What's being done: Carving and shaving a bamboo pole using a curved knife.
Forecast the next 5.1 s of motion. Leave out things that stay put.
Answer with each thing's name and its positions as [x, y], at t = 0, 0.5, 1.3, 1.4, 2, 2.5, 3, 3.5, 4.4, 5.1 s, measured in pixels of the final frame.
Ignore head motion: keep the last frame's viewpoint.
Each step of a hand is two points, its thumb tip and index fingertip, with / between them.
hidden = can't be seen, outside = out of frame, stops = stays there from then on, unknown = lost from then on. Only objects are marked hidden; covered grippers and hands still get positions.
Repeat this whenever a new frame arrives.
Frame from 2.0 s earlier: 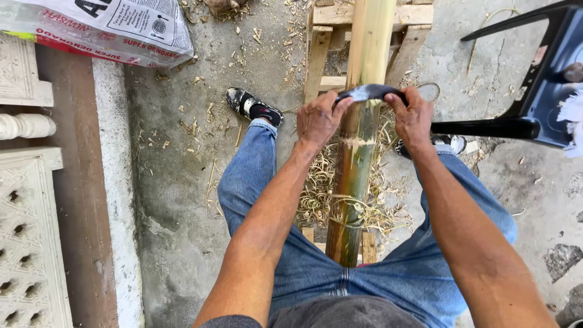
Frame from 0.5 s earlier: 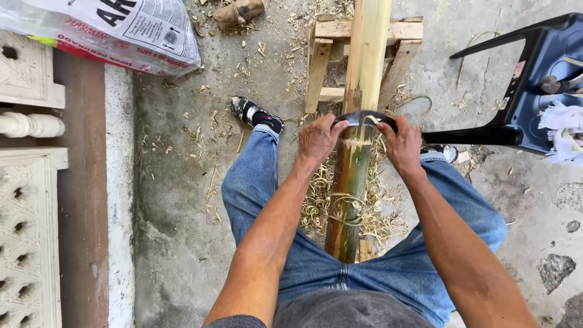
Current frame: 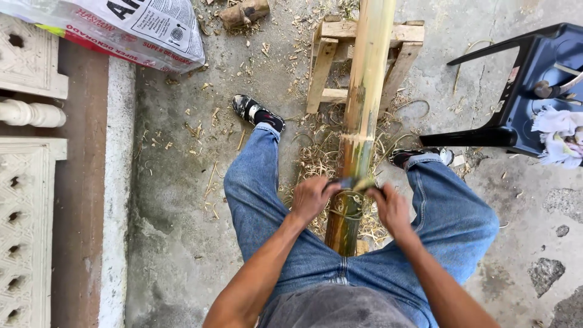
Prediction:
curved knife: [351, 184] [362, 73] [356, 142] [351, 170] [356, 123] [344, 205] [360, 134] [350, 183] [361, 114] [347, 196]
left hand: [336, 189]/[325, 192] [348, 79]/[336, 86] [343, 147]/[330, 155] [338, 174]/[328, 181] [343, 127]/[329, 131] [332, 206]/[320, 210] [344, 137]/[331, 142] [336, 185]/[323, 190] [348, 118]/[335, 123] [334, 198]/[319, 201]
right hand: [372, 192]/[380, 196] [376, 82]/[385, 84] [372, 147]/[382, 152] [367, 177]/[378, 182] [373, 129]/[383, 128] [363, 217]/[364, 221] [375, 142]/[390, 148] [371, 191]/[375, 196] [378, 121]/[392, 125] [365, 208]/[371, 214]

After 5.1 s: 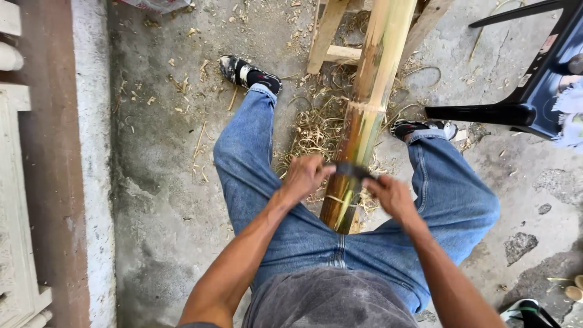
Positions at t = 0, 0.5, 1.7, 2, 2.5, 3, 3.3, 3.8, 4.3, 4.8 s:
curved knife: [348, 169] [388, 33] [381, 56] [385, 37] [363, 121] [362, 122] [368, 105] [354, 151] [351, 172] [269, 106]
left hand: [335, 171]/[319, 173] [370, 39]/[355, 45] [363, 60]/[350, 67] [367, 42]/[353, 47] [347, 125]/[334, 130] [347, 125]/[333, 131] [351, 112]/[338, 114] [341, 153]/[325, 157] [336, 174]/[324, 177] [277, 132]/[285, 142]
right hand: [366, 183]/[372, 188] [410, 44]/[422, 51] [401, 64]/[415, 74] [406, 50]/[424, 53] [383, 131]/[400, 143] [383, 130]/[396, 134] [386, 115]/[400, 117] [378, 159]/[382, 164] [372, 181]/[382, 190] [329, 164]/[362, 163]

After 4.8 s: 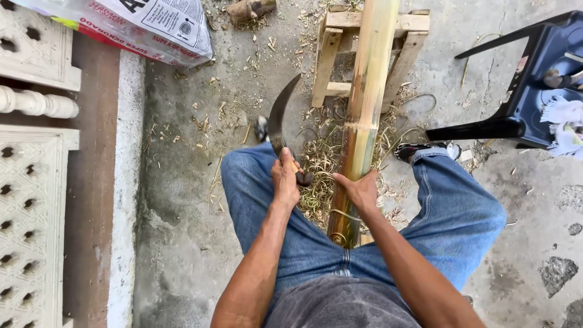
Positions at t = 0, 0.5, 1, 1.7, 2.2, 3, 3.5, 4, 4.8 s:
curved knife: [276, 128] [276, 120] [327, 80] [356, 44] [358, 111] [360, 48] [355, 114] [353, 119] [352, 103]
bamboo pole: [363, 116] [355, 117] [351, 110] stops
left hand: [284, 150]/[292, 158] [280, 140]/[288, 152] [305, 98]/[297, 114] [342, 48]/[326, 57] [349, 114]/[331, 119] [347, 54]/[331, 62] [348, 114]/[328, 124] [344, 121]/[325, 129] [339, 106]/[326, 116]
right hand: [334, 176]/[367, 174] [339, 184]/[355, 170] [412, 150]/[418, 148] [367, 52]/[373, 51] [367, 118]/[376, 120] [375, 56]/[378, 57] [371, 120]/[374, 125] [364, 129]/[373, 132] [369, 108]/[370, 113]

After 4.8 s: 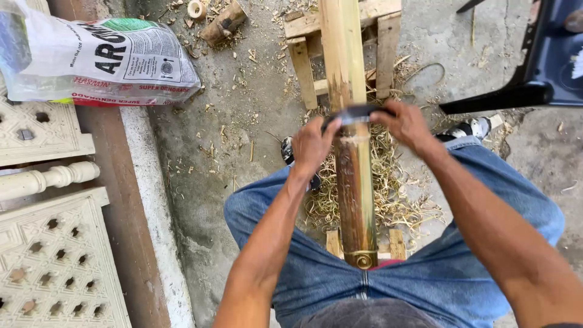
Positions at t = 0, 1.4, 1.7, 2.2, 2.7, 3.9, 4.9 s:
curved knife: [353, 114] [351, 165] [346, 61] [355, 122] [352, 215] [356, 136] [364, 224]
left hand: [337, 122]/[326, 134] [339, 171]/[322, 181] [332, 72]/[321, 84] [343, 131]/[327, 139] [346, 225]/[331, 221] [343, 146]/[328, 156] [353, 223]/[335, 225]
right hand: [374, 116]/[378, 118] [373, 172]/[385, 176] [366, 64]/[376, 68] [376, 125]/[389, 127] [380, 225]/[387, 231] [377, 142]/[395, 146] [389, 220]/[395, 222]

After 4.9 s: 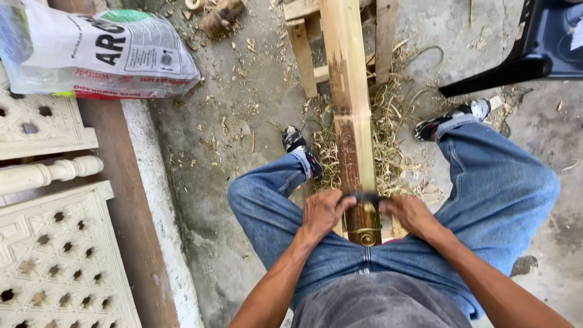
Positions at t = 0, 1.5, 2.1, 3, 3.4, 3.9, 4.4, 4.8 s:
curved knife: [363, 197] [355, 113] [355, 127] [364, 174] [359, 101] [367, 199] [362, 158] [337, 155]
left hand: [352, 194]/[334, 199] [343, 123]/[329, 133] [343, 135]/[334, 143] [352, 181]/[334, 188] [343, 108]/[330, 118] [356, 203]/[342, 206] [350, 167]/[335, 174] [322, 178]/[318, 190]
right hand: [387, 193]/[392, 196] [373, 116]/[389, 117] [377, 126]/[387, 131] [384, 181]/[392, 183] [377, 102]/[387, 99] [386, 211]/[396, 214] [383, 157]/[389, 161] [402, 176]/[401, 166]

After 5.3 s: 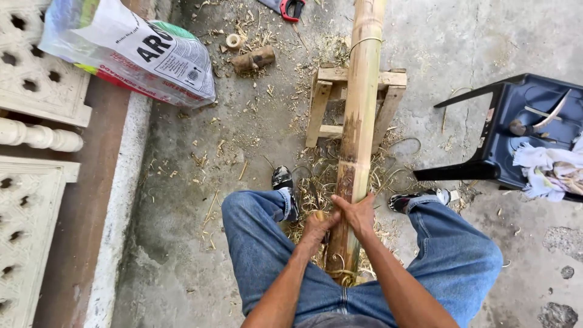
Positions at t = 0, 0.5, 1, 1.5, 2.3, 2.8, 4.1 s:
curved knife: [318, 213] [322, 197] [295, 152] [341, 140] [354, 106] [348, 166] [348, 162]
left hand: [338, 213]/[322, 220] [349, 228]/[336, 226] [295, 180]/[285, 185] [322, 149]/[309, 162] [343, 109]/[326, 117] [334, 172]/[319, 181] [337, 167]/[321, 173]
right hand: [334, 197]/[367, 194] [339, 206]/[347, 203] [335, 197]/[353, 193] [410, 149]/[414, 150] [370, 113]/[377, 119] [363, 174]/[373, 179] [359, 168]/[368, 171]

